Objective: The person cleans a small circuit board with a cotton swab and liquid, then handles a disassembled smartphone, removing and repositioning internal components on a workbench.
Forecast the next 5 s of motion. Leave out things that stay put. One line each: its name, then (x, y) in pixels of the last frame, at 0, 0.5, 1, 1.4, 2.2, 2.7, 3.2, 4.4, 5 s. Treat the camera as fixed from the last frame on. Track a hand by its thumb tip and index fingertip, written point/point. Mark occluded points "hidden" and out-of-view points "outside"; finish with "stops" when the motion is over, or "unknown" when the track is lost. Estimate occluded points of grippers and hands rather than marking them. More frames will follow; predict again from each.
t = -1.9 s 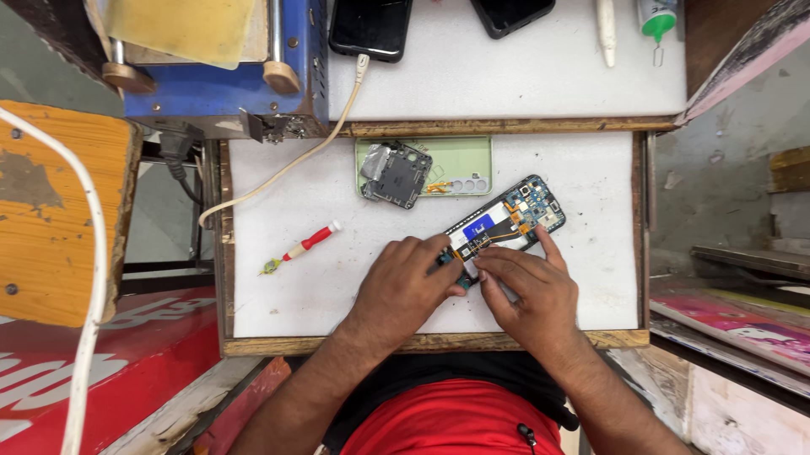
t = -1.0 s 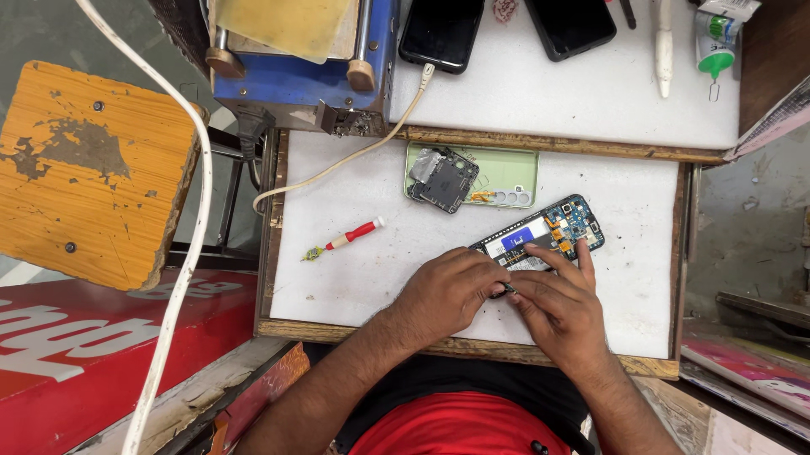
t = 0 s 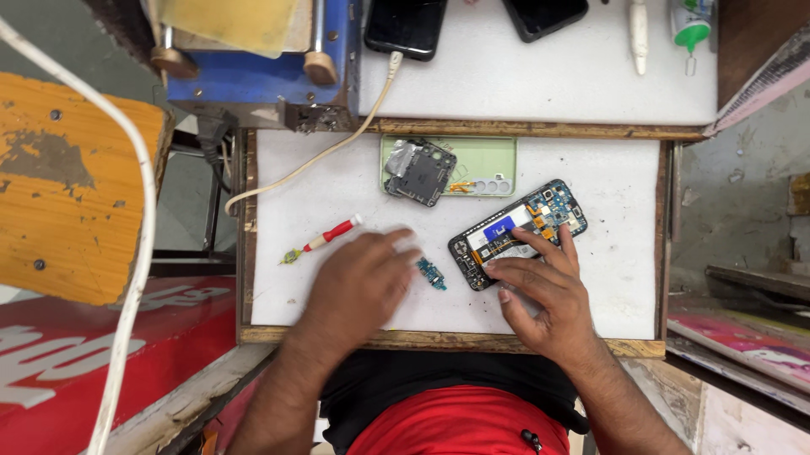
left hand: (410, 276)/(414, 255) (328, 114)/(302, 107) (319, 123)/(302, 113) (319, 99)/(304, 89) (331, 114)/(322, 108) (329, 116)/(320, 106) (331, 109)/(322, 106) (327, 110)/(317, 103) (453, 152)/(448, 135)

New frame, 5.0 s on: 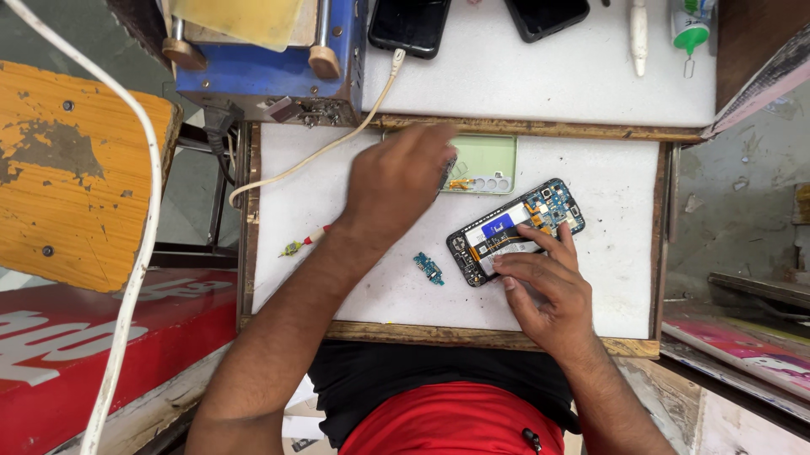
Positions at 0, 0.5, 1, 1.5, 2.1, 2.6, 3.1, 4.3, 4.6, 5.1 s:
left hand: (451, 151)/(445, 134) (314, 121)/(302, 114) (325, 117)/(319, 105) (330, 119)/(336, 102) (325, 114)/(313, 104) (329, 105)/(319, 99) (332, 109)/(322, 104) (465, 147)/(458, 129) (343, 142)/(345, 127) (339, 217)/(338, 203)

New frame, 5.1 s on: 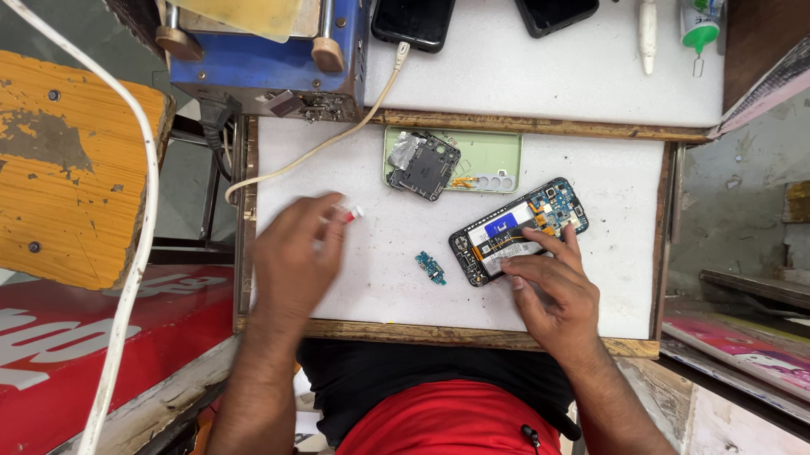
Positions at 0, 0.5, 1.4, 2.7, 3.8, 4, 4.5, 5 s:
disassembled smartphone: (518, 231) (521, 231) (529, 247) (527, 252) (528, 252) (528, 252) (531, 250) (507, 245)
left hand: (340, 213)/(339, 199) (481, 298)/(481, 237) (503, 238)/(519, 202) (508, 323)/(514, 259) (507, 325)/(513, 262) (505, 326)/(511, 261) (504, 319)/(509, 260) (418, 299)/(413, 241)
right hand: (515, 274)/(505, 271) (571, 261)/(564, 245) (568, 263)/(561, 231) (571, 219)/(563, 196) (569, 205)/(565, 198) (573, 202)/(567, 194) (583, 200)/(574, 196) (569, 262)/(572, 230)

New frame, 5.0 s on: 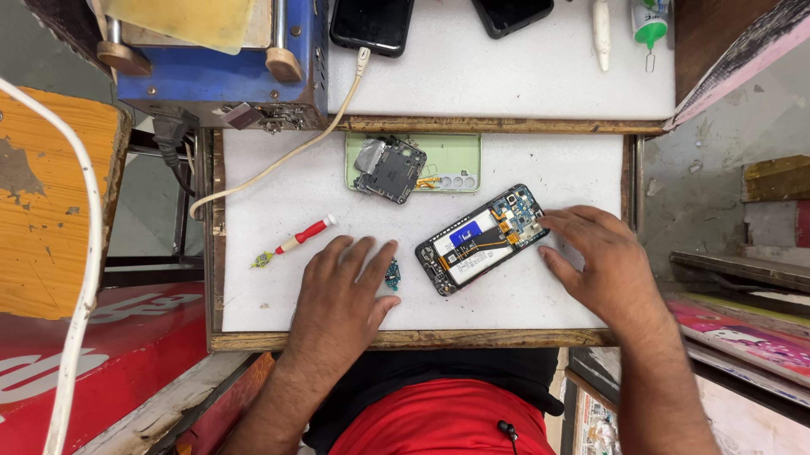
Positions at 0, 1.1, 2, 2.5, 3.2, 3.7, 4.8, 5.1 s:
disassembled smartphone: (482, 240) (476, 245) (486, 243) (490, 250) (521, 245) stops
small blue circuit board: (392, 274) (402, 239) (430, 246) (447, 251) (453, 198) (486, 168) (496, 179) (509, 176)
left hand: (397, 301)/(388, 243) (406, 260)/(404, 221) (453, 284)/(453, 242) (452, 275)/(446, 226) (452, 233)/(446, 177) outside outside outside
right hand: (543, 252)/(544, 221) (540, 261)/(547, 239) (554, 250)/(558, 234) (485, 298)/(474, 229) (453, 204)/(433, 166) (495, 173)/(480, 142) (500, 179)/(483, 159) (512, 175)/(496, 152)

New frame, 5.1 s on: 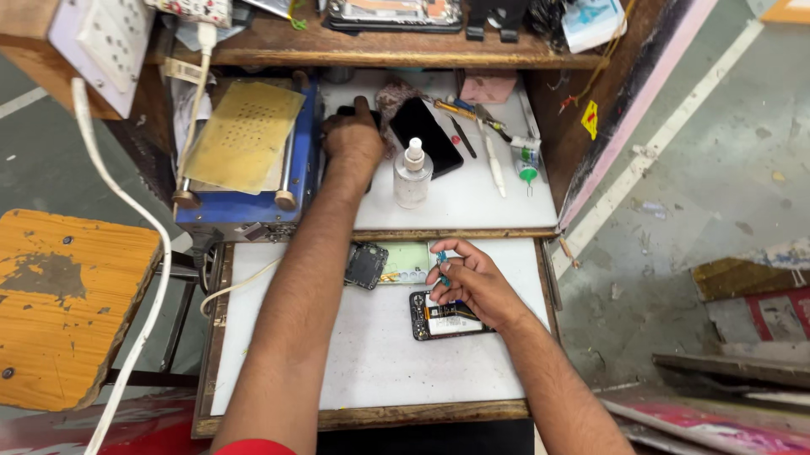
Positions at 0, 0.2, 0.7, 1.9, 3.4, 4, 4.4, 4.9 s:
white toothbrush: (492, 158) (492, 158) (492, 158) (376, 123) hidden hidden (312, 196) (393, 184)
left hand: (378, 141)/(358, 104) (377, 145)/(355, 105) (481, 171)/(480, 159) (374, 146)/(376, 130) (400, 118)/(394, 114) (424, 136)/(412, 139) (422, 132)/(412, 130) (397, 197)/(395, 184)
right hand: (444, 265)/(433, 252) (442, 263)/(431, 252) (458, 248)/(448, 238) (445, 261)/(434, 251) (443, 263)/(430, 257) (436, 263)/(421, 253) (436, 279)/(420, 251) (453, 252)/(444, 252)

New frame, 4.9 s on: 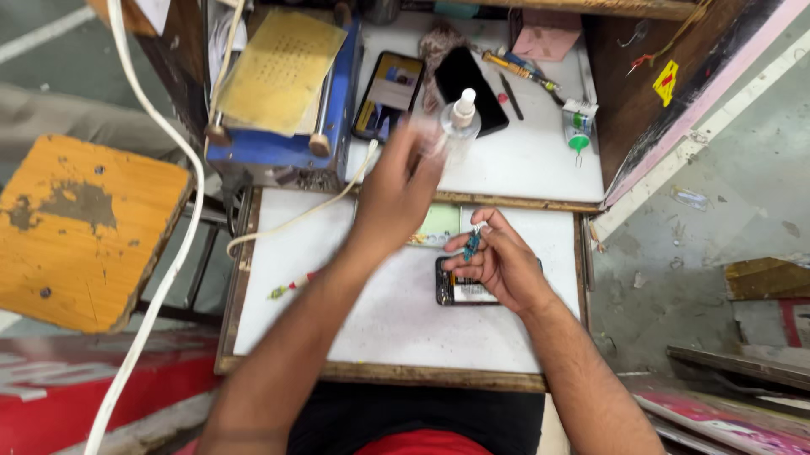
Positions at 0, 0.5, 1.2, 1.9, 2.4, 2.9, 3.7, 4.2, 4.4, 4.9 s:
small blue circuit board: (472, 244) (483, 245) (489, 263) (494, 263) (501, 261) (504, 261) (505, 262) (504, 266) stops
white toothbrush: (433, 149) (399, 291) (446, 279) (484, 285) (477, 299) (480, 296) (473, 305) (450, 299) (446, 297) (473, 295)
left hand: (435, 163)/(434, 149) (425, 295)/(422, 284) (443, 300)/(442, 264) (457, 329)/(480, 288) (454, 340)/(477, 293) (454, 339)/(480, 293) (454, 337)/(479, 291) (443, 327)/(445, 279) (438, 328)/(438, 279) (453, 326)/(482, 287)
right hand: (486, 227)/(476, 226) (502, 223)/(486, 222) (519, 229)/(477, 223) (526, 234)/(500, 259) (541, 230)/(506, 249) (543, 230)/(509, 250) (542, 232)/(508, 253) (534, 234)/(511, 240) (515, 241)/(503, 215) (542, 234)/(495, 235)

